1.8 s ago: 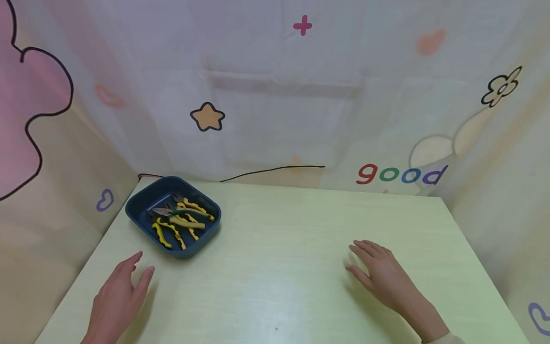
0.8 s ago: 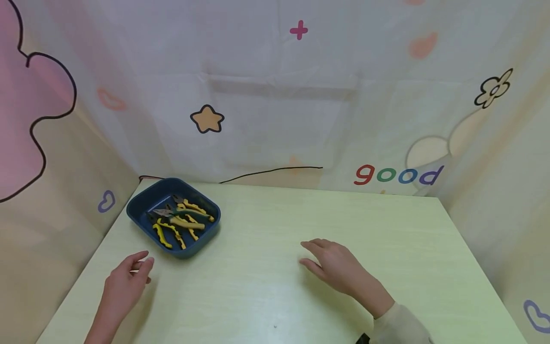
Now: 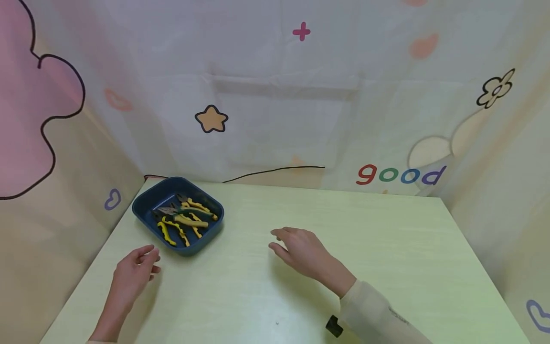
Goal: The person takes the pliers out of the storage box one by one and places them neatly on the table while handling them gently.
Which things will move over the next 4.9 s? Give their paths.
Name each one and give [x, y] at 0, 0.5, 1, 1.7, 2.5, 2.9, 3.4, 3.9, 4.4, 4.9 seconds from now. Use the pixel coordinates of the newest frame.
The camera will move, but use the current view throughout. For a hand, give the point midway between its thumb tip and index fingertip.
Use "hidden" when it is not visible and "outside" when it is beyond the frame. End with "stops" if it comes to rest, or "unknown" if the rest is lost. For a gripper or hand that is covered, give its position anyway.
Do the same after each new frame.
dark blue plastic storage box: [179, 215] [179, 215] [179, 215] [179, 215] [179, 216] [179, 216] [180, 217] [185, 222] [191, 226] [196, 229]
pliers with green and yellow handles: [183, 214] [183, 214] [183, 214] [183, 214] [183, 214] [183, 215] [184, 216] [188, 221] [195, 225] [200, 227]
left hand: [166, 241] [165, 238] [166, 234] [172, 235] [176, 235] [176, 235] [180, 238] [184, 243] [189, 248] [194, 252]
right hand: [274, 235] [261, 225] [248, 220] [234, 221] [224, 221] [223, 219] [225, 221] [232, 226] [238, 228] [244, 231]

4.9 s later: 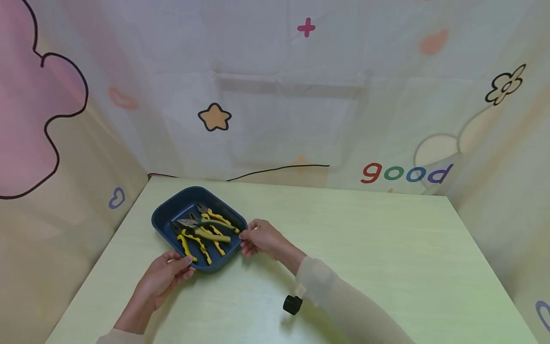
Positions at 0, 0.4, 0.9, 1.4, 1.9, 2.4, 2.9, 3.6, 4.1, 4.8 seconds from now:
dark blue plastic storage box: [200, 228] [203, 232] [210, 235] [215, 237] [219, 239] [223, 241] [230, 245] [239, 251] [246, 254] [256, 257]
pliers with green and yellow handles: [204, 226] [207, 229] [214, 233] [219, 235] [223, 236] [227, 239] [234, 243] [243, 249] [250, 252] [261, 255]
left hand: [197, 251] [202, 254] [208, 258] [214, 261] [217, 263] [222, 265] [230, 271] [243, 280] [233, 276] [203, 244]
right hand: [248, 231] [252, 233] [259, 237] [264, 240] [268, 242] [272, 244] [280, 247] [292, 250] [299, 249] [309, 250]

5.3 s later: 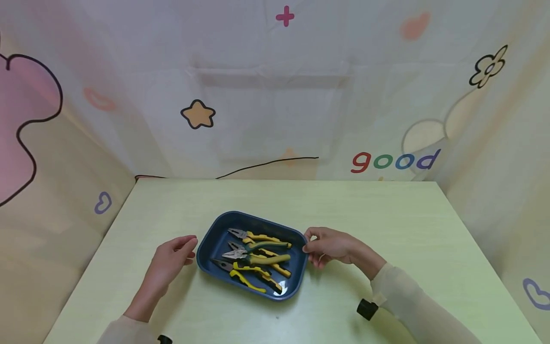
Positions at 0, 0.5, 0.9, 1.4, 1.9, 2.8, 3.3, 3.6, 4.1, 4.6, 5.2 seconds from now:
dark blue plastic storage box: [252, 255] [254, 256] [259, 256] [267, 258] [277, 261] [288, 264] stops
pliers with green and yellow handles: [257, 252] [259, 253] [263, 254] [271, 257] [277, 259] [288, 262] stops
left hand: [205, 235] [215, 236] [218, 240] [224, 250] [232, 254] [242, 263] [242, 263] [242, 262] stops
right hand: [305, 244] [308, 244] [311, 242] [317, 240] [322, 238] [331, 238] [332, 239] [331, 239] [332, 239] [333, 240] [327, 235]

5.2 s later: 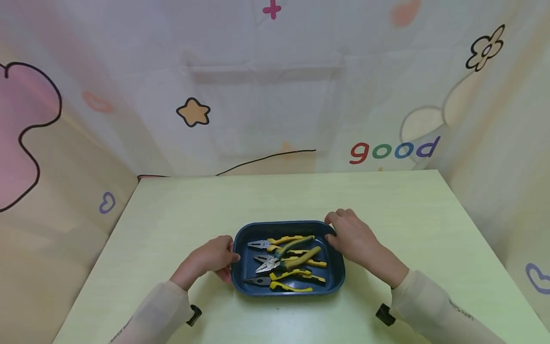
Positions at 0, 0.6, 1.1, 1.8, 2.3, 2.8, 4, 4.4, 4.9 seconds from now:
right hand: [325, 227] [300, 244] [295, 248] [291, 245] [288, 248] stops

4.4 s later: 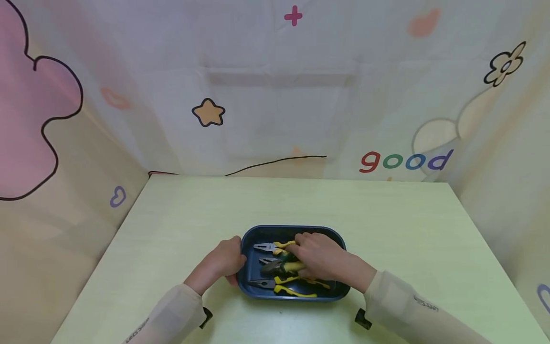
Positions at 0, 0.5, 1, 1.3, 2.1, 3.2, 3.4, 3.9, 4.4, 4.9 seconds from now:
pliers with green and yellow handles: [289, 263] [290, 259] [302, 250] [313, 242] [341, 227] [406, 214] [413, 211] [430, 206] [443, 198] [451, 191]
right hand: [294, 255] [297, 254] [308, 244] [314, 241] [343, 227] [404, 217] [410, 215] [426, 213] [439, 205] [449, 200]

